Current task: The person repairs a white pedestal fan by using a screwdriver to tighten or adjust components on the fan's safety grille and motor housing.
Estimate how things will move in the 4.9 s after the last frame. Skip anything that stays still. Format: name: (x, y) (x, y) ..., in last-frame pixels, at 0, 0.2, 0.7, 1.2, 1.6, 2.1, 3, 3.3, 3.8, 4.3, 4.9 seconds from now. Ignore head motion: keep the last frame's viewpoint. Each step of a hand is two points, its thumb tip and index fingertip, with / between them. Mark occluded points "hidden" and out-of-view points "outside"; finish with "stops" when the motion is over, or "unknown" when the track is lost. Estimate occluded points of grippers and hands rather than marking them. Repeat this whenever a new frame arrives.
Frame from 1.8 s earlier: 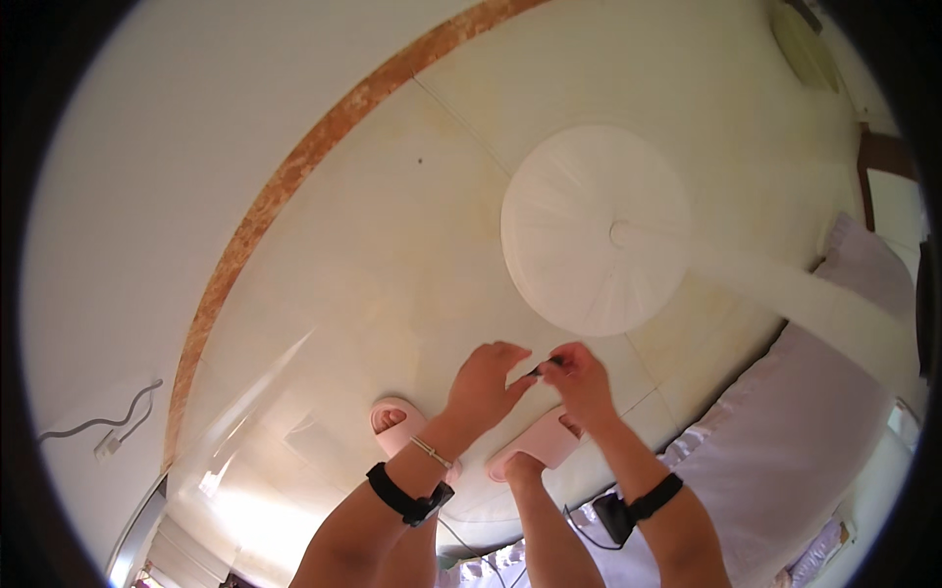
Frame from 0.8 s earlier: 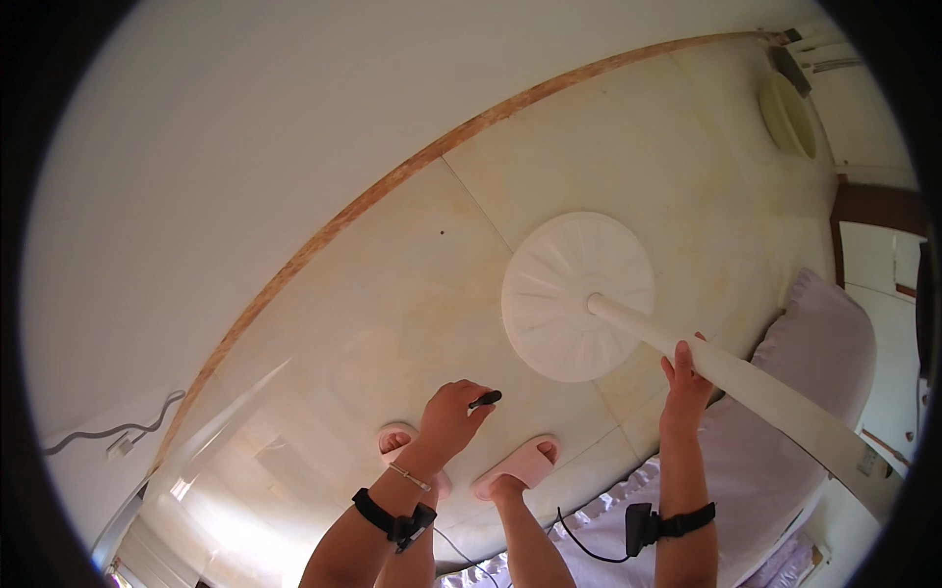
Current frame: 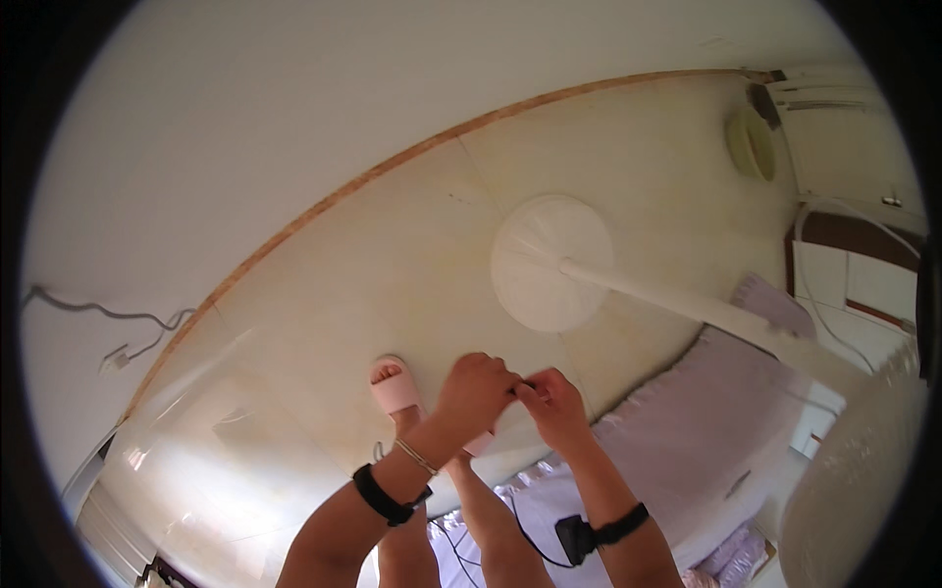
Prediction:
black-handled screwdriver: (524, 384) (514, 412) (571, 550) (719, 552) (777, 491) (844, 395) (836, 249) (811, 197) (696, 134) (652, 144) (692, 123)
left hand: (503, 406)/(507, 394) (497, 432)/(505, 414) (540, 568)/(545, 557) outside/(685, 579) (743, 547)/(744, 525) (687, 538)/(667, 522) (747, 430)/(729, 431) (757, 276)/(744, 286) (600, 129)/(596, 139) (552, 118)/(544, 122) (655, 128)/(649, 124)
right hand: (512, 380)/(516, 380) (507, 406)/(512, 402) (549, 548)/(555, 523) (717, 550)/(722, 538) (777, 487)/(781, 479) (844, 394)/(844, 385) (836, 242)/(830, 242) (807, 189)/(805, 194) (689, 129)/(689, 133) (647, 142)/(648, 145) (693, 125)/(688, 123)

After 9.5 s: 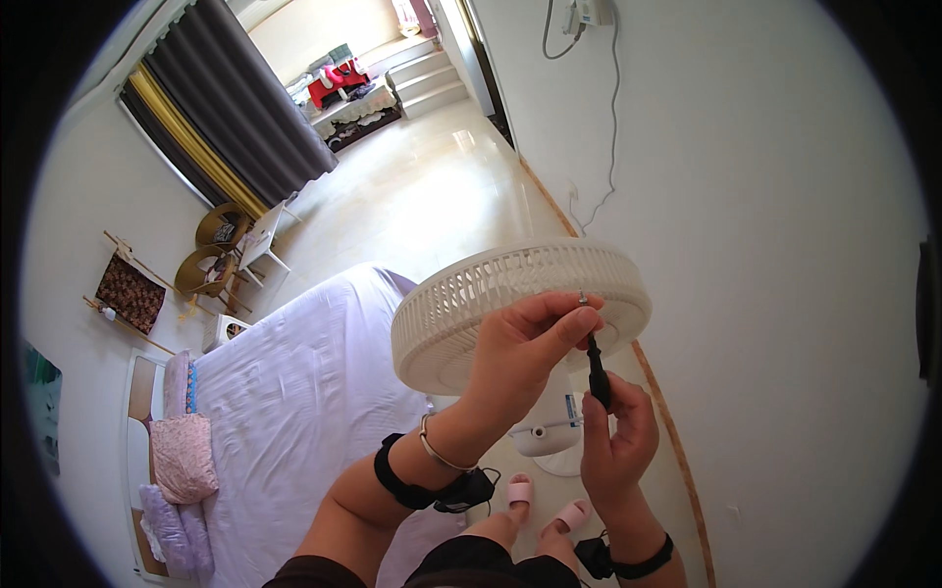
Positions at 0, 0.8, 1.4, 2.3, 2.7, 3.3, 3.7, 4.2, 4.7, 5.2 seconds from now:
black-handled screwdriver: (595, 357) (568, 348) (552, 355) (542, 340) (577, 375) (659, 445) (631, 465) (639, 420) (646, 450) (451, 491)
small metal screw: (583, 298) (551, 294) (534, 296) (528, 285) hidden hidden hidden hidden hidden hidden
left hand: (575, 312)/(583, 294) (475, 318)/(480, 300) (493, 265)/(505, 259) (490, 285)/(507, 264) (492, 278)/(509, 260) (403, 258)/(418, 233) (367, 365)/(373, 352) (410, 365)/(425, 340) (405, 410)/(422, 388) (391, 474)/(405, 468)
right hand: (578, 396)/(593, 375) (557, 390)/(571, 369) (541, 392)/(560, 373) (535, 381)/(556, 361) (566, 417)/(588, 392) (644, 482)/(655, 465) (630, 495)/(636, 476) (644, 448)/(642, 428) (641, 482)/(646, 456) (458, 498)/(457, 485)

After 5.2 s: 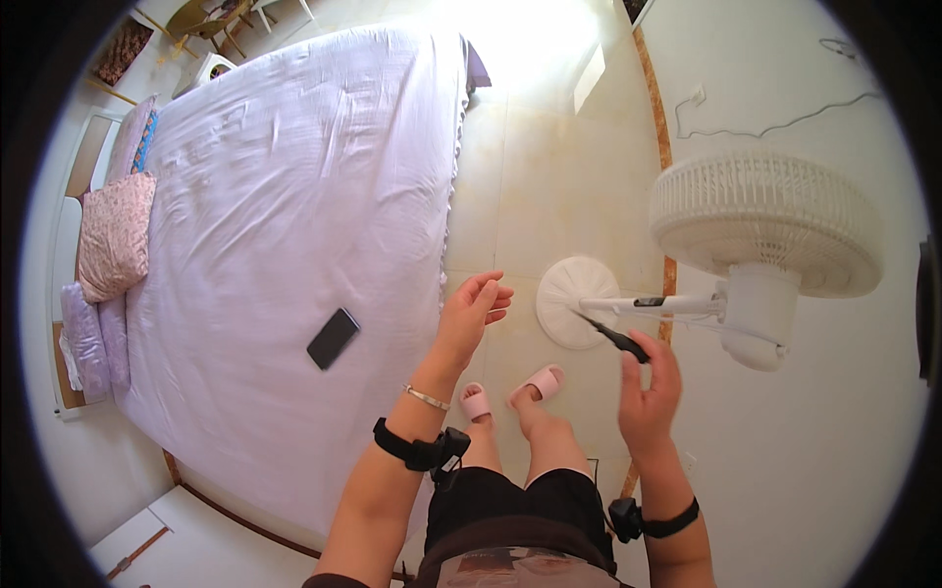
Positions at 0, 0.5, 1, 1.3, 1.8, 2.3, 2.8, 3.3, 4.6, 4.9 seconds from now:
black-handled screwdriver: (612, 337) (511, 132) (574, 60) (639, 106) (654, 162) (631, 208) (612, 244) (618, 238) (637, 160) (591, 176)
small metal screw: hidden hidden hidden hidden hidden (655, 200) hidden hidden (650, 145) (632, 154)
left hand: (483, 283)/(491, 277) (428, 163)/(439, 169) (478, 48)/(485, 59) (571, 51)/(572, 63) (646, 136)/(636, 136) (637, 207)/(626, 198) (628, 210)/(623, 204) (629, 212)/(630, 210) (648, 135)/(649, 140) (644, 147)/(650, 152)
right hand: (622, 350)/(626, 332) (501, 131)/(509, 126) (563, 54)/(571, 57) (643, 94)/(644, 105) (664, 161)/(657, 165) (637, 214)/(631, 212) (617, 242)/(613, 248) (623, 237)/(618, 241) (643, 166)/(640, 171) (601, 180)/(604, 192)

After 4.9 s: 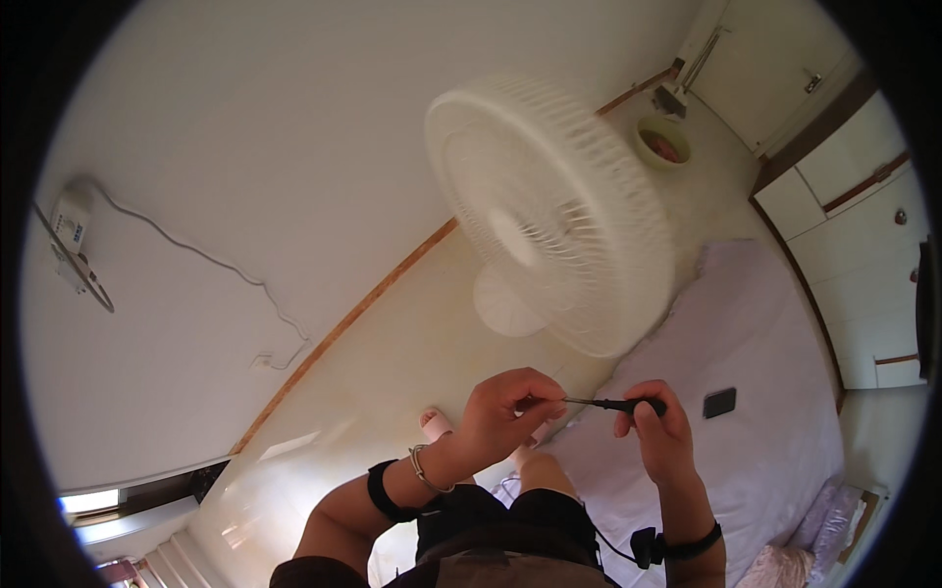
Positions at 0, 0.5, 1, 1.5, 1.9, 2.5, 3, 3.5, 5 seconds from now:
black-handled screwdriver: (614, 404) (692, 272) (634, 207) (599, 203) (557, 162) (545, 165) (539, 160) (531, 162) (545, 130)
small metal screw: (562, 400) (657, 269) (610, 205) (594, 199) (513, 196) (499, 212) (486, 207) (476, 210) hidden
white pedestal fan: (551, 218) (551, 218) (551, 218) (551, 218) (551, 218) (491, 223) (491, 228) (499, 212) (497, 212)
left hand: (539, 398)/(543, 392) (648, 279)/(664, 265) (628, 212)/(626, 174) (628, 195)/(604, 159) (473, 216)/(439, 178) (419, 223)/(400, 223) (441, 221)/(414, 218) (459, 185)/(429, 176) (460, 193)/(432, 201)
right hand: (614, 397)/(607, 388) (717, 268)/(693, 254) (652, 201)/(629, 190) (610, 186)/(588, 196) (577, 150)/(558, 160) (560, 151)/(539, 158) (561, 150)/(537, 153) (555, 155)/(535, 152) (567, 138)/(557, 121)

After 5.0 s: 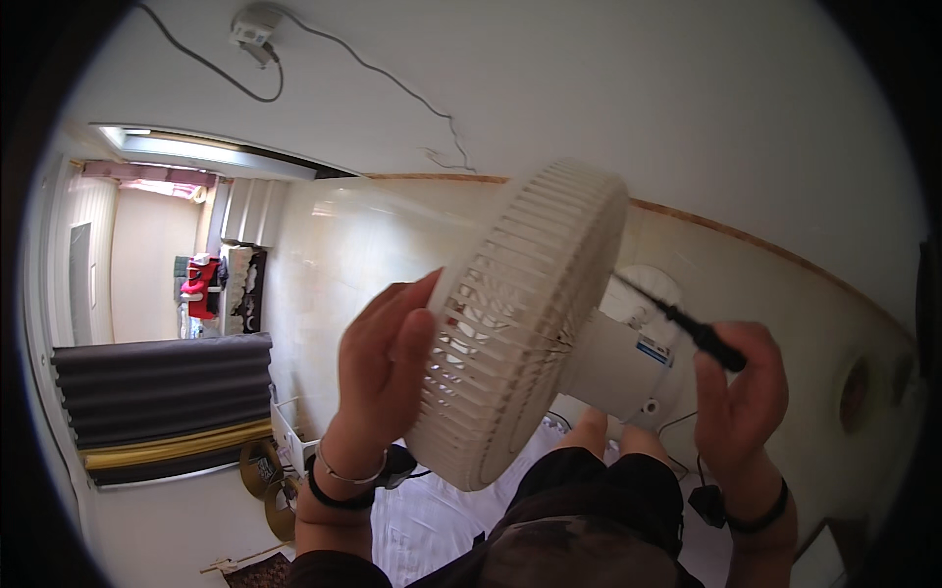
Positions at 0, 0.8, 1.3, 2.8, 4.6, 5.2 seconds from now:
black-handled screwdriver: (681, 319) (719, 354) (721, 394) (838, 515) (370, 510) (435, 354)
white pedestal fan: (520, 326) (496, 394) (334, 549) (580, 350) (654, 358) (654, 358)
left hand: (414, 314)/(433, 279) (339, 327)/(373, 291) (445, 464)/(406, 347) (552, 333)/(551, 323) (561, 351)/(588, 347) (427, 356)/(451, 347)
right hand: (688, 356)/(705, 330) (719, 371)/(733, 358) (717, 403)/(729, 389) (764, 473)/(795, 373) (425, 470)/(447, 420) (429, 355)/(433, 351)

